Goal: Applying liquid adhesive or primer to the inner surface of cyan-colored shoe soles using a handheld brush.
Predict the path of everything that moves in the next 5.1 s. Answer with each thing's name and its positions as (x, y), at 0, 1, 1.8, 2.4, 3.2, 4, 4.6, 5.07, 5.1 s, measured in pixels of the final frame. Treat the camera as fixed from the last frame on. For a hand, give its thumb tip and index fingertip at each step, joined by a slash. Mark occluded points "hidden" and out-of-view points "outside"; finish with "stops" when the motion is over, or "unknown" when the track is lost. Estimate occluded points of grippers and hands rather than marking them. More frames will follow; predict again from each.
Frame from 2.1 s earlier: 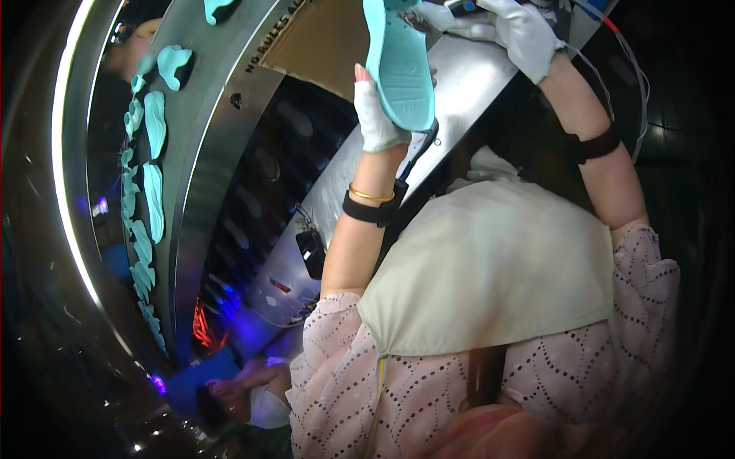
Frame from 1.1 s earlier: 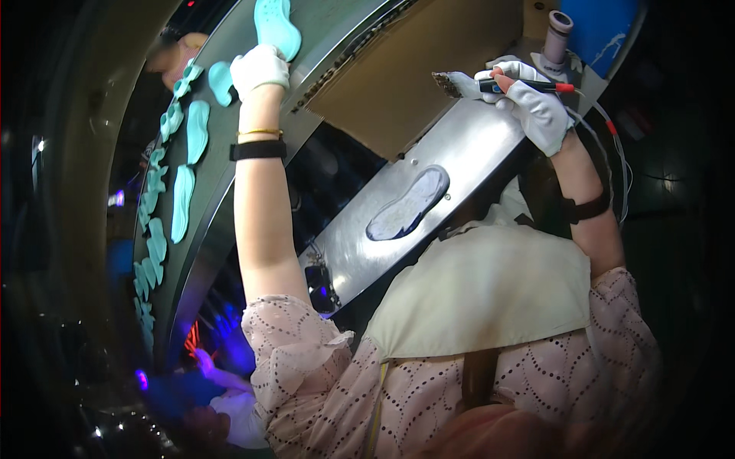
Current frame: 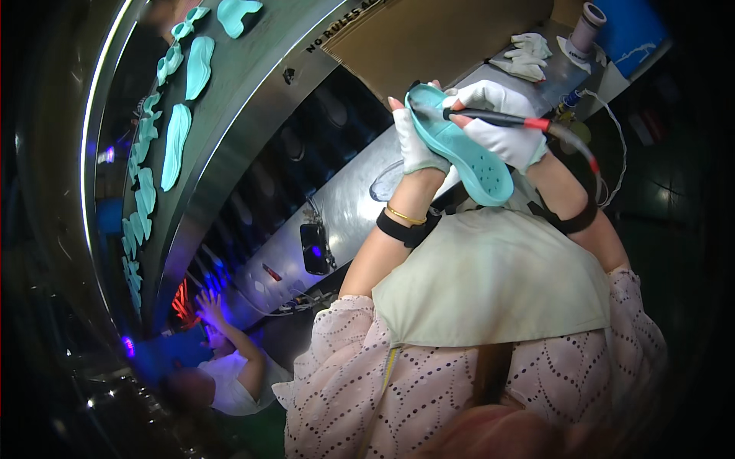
glue brush with feed tube: (477, 116) (479, 152) (466, 163) (472, 149) (484, 124) (472, 155) (478, 151) (470, 148) (469, 151)
cyan shoe sole: (459, 146) (405, 125) (410, 123) (408, 130) (442, 147) (409, 129) (419, 105) (427, 111) (424, 113)
left hand: (384, 98)/(433, 83) (362, 138)/(420, 99) (363, 112)/(428, 103) (385, 96)/(417, 105) (399, 119)/(450, 112) (360, 109)/(414, 96) (374, 115)/(427, 92) (368, 103)/(426, 99) (366, 103)/(426, 99)
right hand: (460, 115)/(460, 103) (463, 153)/(465, 146) (457, 187)/(450, 174) (460, 169)/(456, 161) (463, 123)/(461, 114) (453, 163)/(451, 154) (456, 160)/(455, 152) (454, 155)/(450, 144) (449, 162)/(446, 151)

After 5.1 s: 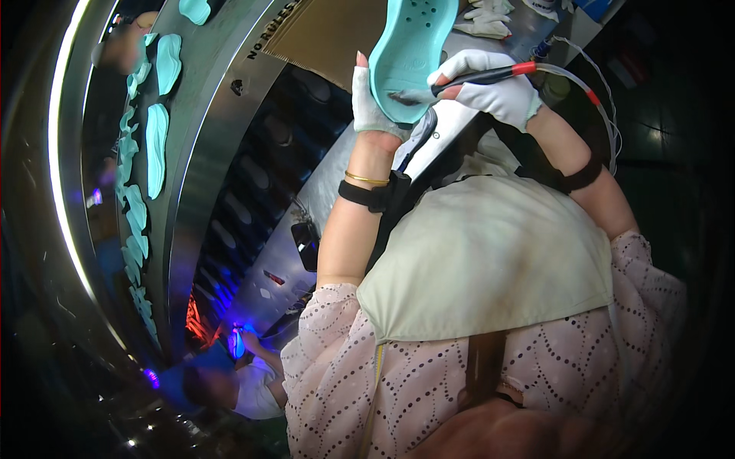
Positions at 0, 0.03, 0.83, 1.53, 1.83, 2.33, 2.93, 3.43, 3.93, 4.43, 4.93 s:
glue brush with feed tube: (464, 80) (463, 83) (454, 84) (455, 50) (461, 36) (446, 63) (493, 9) (473, 12) (475, 14) (446, 80) (438, 131)
cyan shoe sole: (411, 52) (409, 52) (418, 82) (394, 63) (391, 66) (374, 58) outside (192, 6) hidden hidden hidden
cyan shoe sole: (194, 9) (194, 9) (194, 9) (194, 9) (194, 9) (194, 9) (194, 9) (204, 50) (223, 108) (414, 152) (401, 142)
left hand: (348, 58)/(407, 45) (346, 58)/(407, 44) (387, 54)/(422, 70) (349, 77)/(391, 54) (346, 84)/(391, 59) (331, 72)/(370, 50) outside (230, 7)/(221, 4) (143, 146)/(144, 136) (341, 104)/(405, 85) (331, 100)/(389, 82)
right hand: (449, 89)/(442, 79) (446, 97)/(440, 87) (452, 109)/(438, 94) (433, 57)/(428, 54) (442, 30)/(433, 33) (428, 73)/(431, 69) (480, 6)/(475, 7) (495, 2)/outside (499, 16)/(470, 1) (434, 89)/(431, 74) (423, 134)/(420, 125)

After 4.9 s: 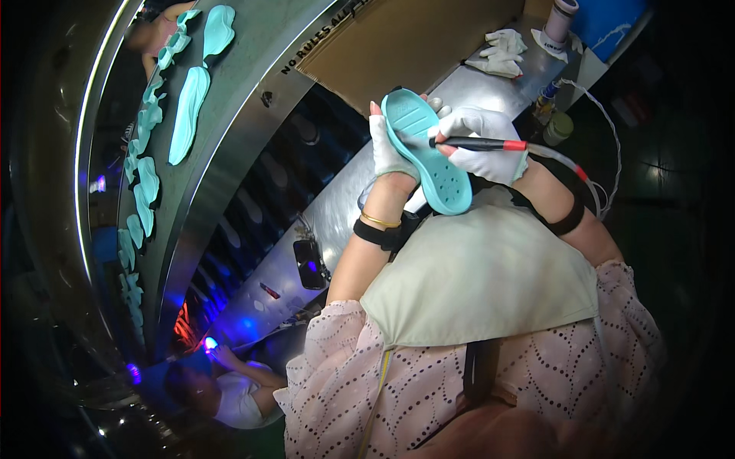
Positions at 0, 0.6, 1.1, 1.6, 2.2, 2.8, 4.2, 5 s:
glue brush with feed tube: (464, 142) (478, 139) (474, 144) (474, 145) (496, 100) (475, 115) (489, 137) (463, 140)
cyan shoe sole: (426, 151) (413, 130) (397, 114) (431, 121) (372, 98) (438, 138) (432, 87) (438, 93)
left hand: (364, 103)/(420, 95) (376, 138)/(428, 109) (347, 123)/(417, 95) (399, 95)/(429, 104) (315, 94)/(366, 68) (398, 118)/(437, 108) (383, 97)/(434, 77) (388, 82)/(424, 87)
right hand: (449, 144)/(448, 135) (460, 141)/(462, 137) (455, 150)/(457, 147) (467, 172)/(463, 156) (490, 119)/(485, 103) (453, 116)/(451, 109) (472, 142)/(470, 134) (454, 160)/(448, 145)

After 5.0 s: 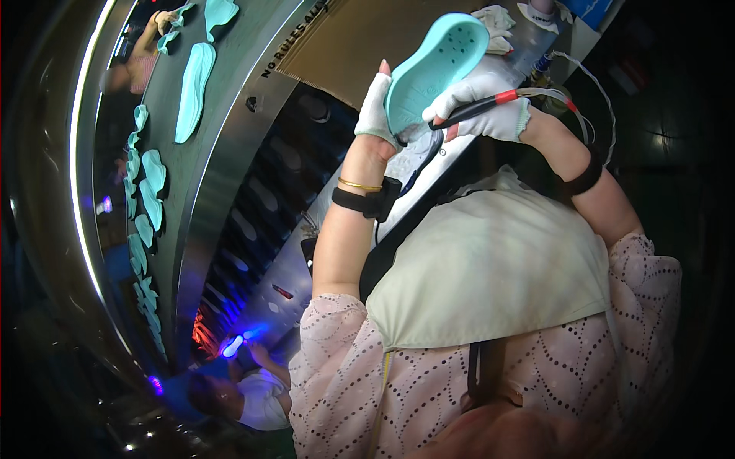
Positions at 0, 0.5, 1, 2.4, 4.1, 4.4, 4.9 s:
glue brush with feed tube: (459, 116) (472, 98) (473, 74) (540, 37) (484, 38) (477, 106) (424, 123)
cyan shoe sole: (431, 71) (428, 91) (414, 70) outside (230, 8) (230, 8) hidden
cyan shoe sole: (219, 14) (219, 14) (219, 14) (219, 14) (314, 234) (396, 211) (416, 176)
left hand: (378, 66)/(416, 68) (392, 71)/(417, 76) (372, 83)/(415, 65) outside (236, 162)/(253, 172) (332, 158)/(395, 128) (354, 148)/(389, 124)
right hand: (452, 137)/(445, 122) (473, 120)/(463, 105) (459, 73)/(454, 75) (542, 35)/(533, 23) (496, 45)/(475, 27) (471, 105)/(463, 93) (409, 132)/(406, 115)

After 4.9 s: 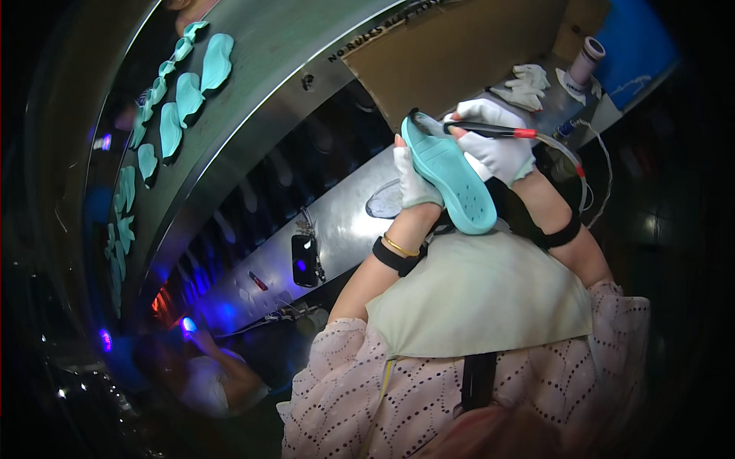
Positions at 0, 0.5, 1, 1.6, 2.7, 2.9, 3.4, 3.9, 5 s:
glue brush with feed tube: (471, 129) (469, 167) (502, 178) (486, 154) (481, 160) (483, 154) (486, 130) (461, 156) (471, 178)
cyan shoe sole: (449, 174) (444, 179) (455, 181) (402, 131) (433, 139) (426, 132) (425, 159) (427, 158) (424, 125)
left hand: (394, 136)/(431, 126) (392, 138)/(424, 125) (416, 162)/(472, 164) (355, 140)/(416, 105) (427, 106)/(436, 116) (411, 98)/(431, 114) (384, 128)/(430, 125) (381, 133)/(426, 124) (376, 132)/(431, 116)
right hand: (455, 133)/(457, 117) (456, 167)/(455, 157) (489, 183)/(487, 174) (467, 159)/(472, 152) (468, 177)/(469, 168) (474, 167)/(475, 160) (475, 129)/(472, 118) (449, 159)/(451, 153) (453, 182)/(456, 173)

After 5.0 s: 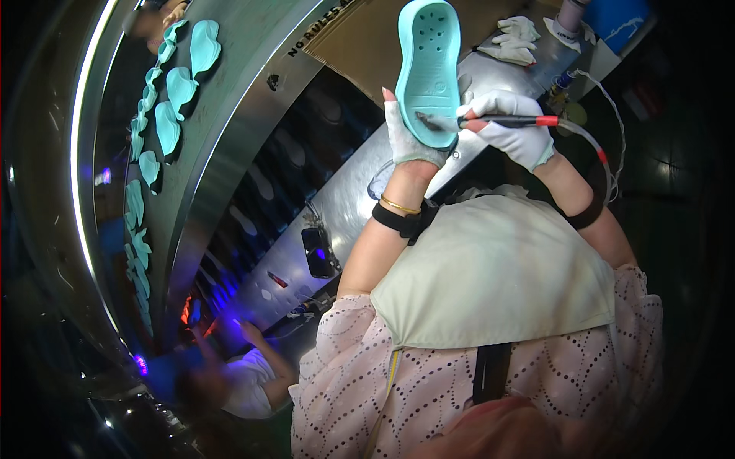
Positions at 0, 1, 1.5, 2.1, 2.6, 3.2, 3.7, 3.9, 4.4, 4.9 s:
glue brush with feed tube: (487, 120) (466, 122) (458, 96) (442, 117) (463, 60) (461, 107) (448, 70) (451, 39) (505, 43) (467, 73)
cyan shoe sole: (428, 73) (435, 100) (413, 81) (392, 90) (401, 94) (383, 94) (383, 95) (386, 90) outside hidden
cyan shoe sole: (204, 47) (204, 47) (204, 47) (204, 47) (204, 47) (204, 47) (204, 47) (204, 47) (204, 47) (197, 85)
left hand: (380, 89)/(433, 65) (398, 76)/(433, 93) (366, 81)/(413, 72) (355, 103)/(395, 81) (362, 104)/(407, 84) (338, 104)/(380, 84) (332, 105)/(380, 81) (337, 98)/(393, 79) outside (204, 113)/(204, 110)
right hand: (469, 127)/(471, 117) (462, 142)/(453, 130) (446, 100)/(449, 96) (423, 119)/(425, 119) (449, 54)/(444, 52) (450, 119)/(446, 107) (456, 41)/(437, 53) (445, 37)/(436, 28) (518, 32)/(500, 26) (476, 77)/(463, 61)

